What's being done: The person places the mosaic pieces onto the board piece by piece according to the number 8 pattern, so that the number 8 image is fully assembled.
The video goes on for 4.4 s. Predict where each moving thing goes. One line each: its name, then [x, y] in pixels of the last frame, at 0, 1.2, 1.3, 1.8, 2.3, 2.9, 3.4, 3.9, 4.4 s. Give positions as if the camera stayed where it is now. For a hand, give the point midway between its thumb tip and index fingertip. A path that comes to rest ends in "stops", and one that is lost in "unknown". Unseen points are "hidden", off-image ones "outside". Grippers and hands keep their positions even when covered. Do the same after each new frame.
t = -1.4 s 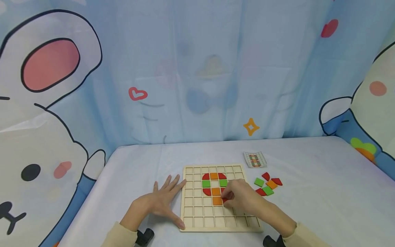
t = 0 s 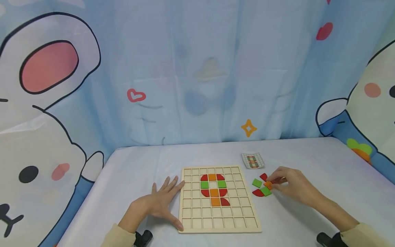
red quarter-circle tile: [275, 182] [278, 185] [279, 186] [282, 190] [278, 187] [226, 190] [207, 199] [205, 201] [206, 202]
right hand: [276, 184] [285, 184] [286, 185] [290, 189] [282, 188] [233, 188] [214, 194] [212, 194] [215, 198]

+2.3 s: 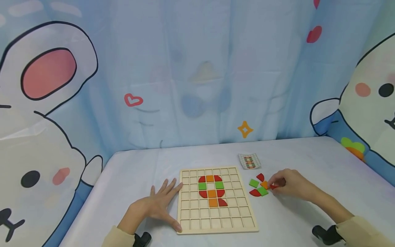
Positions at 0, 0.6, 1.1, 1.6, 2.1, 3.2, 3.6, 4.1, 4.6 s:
red quarter-circle tile: [275, 187] [223, 190] [204, 200] [203, 201] stops
right hand: [278, 187] [230, 189] [212, 194] [210, 195] [213, 199] [214, 200] [237, 195] [268, 192] [268, 191]

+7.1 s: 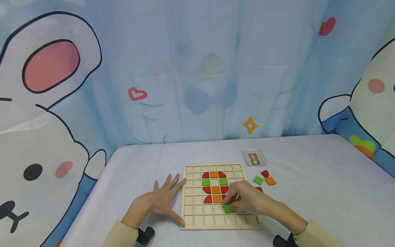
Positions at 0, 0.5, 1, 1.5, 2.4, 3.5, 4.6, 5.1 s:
green square tile: [258, 180] [258, 180] [258, 180] [258, 180] [258, 180] [257, 180] [254, 182] [220, 191]
right hand: [234, 205] [233, 205] [234, 206] [234, 205] [265, 181] [265, 179] [259, 180] [228, 188]

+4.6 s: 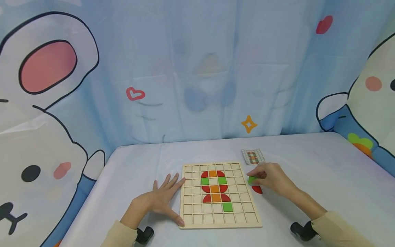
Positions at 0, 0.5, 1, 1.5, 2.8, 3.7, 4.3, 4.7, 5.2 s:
green square tile: [252, 180] [219, 190] [208, 206] stops
right hand: [258, 178] [227, 187] [215, 201] [214, 203] [213, 204] [214, 204] [240, 192] [264, 188] [264, 189]

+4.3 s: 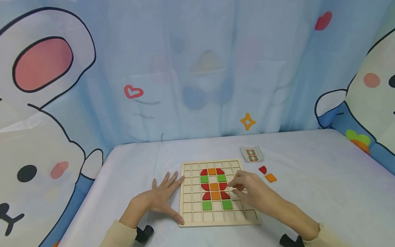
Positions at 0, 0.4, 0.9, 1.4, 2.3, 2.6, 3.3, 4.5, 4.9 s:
red quarter-circle tile: [256, 186] [256, 186] [256, 186] [258, 186] [250, 190] [247, 195] [250, 196] [248, 204] [241, 203]
right hand: [240, 190] [263, 186] [263, 186] [264, 187] [255, 192] [251, 195] [254, 199] [253, 205] [246, 206]

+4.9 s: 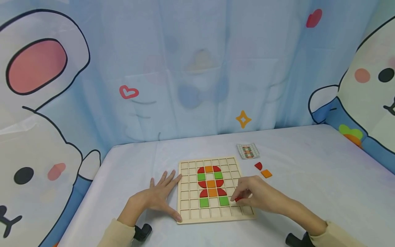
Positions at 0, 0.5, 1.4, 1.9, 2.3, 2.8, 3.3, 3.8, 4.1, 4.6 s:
red quarter-circle tile: [238, 199] [232, 202] [226, 211] stops
right hand: [242, 202] [238, 203] [233, 208] [232, 208] [233, 208] [232, 208] [232, 208] [231, 209] [239, 197] [274, 173]

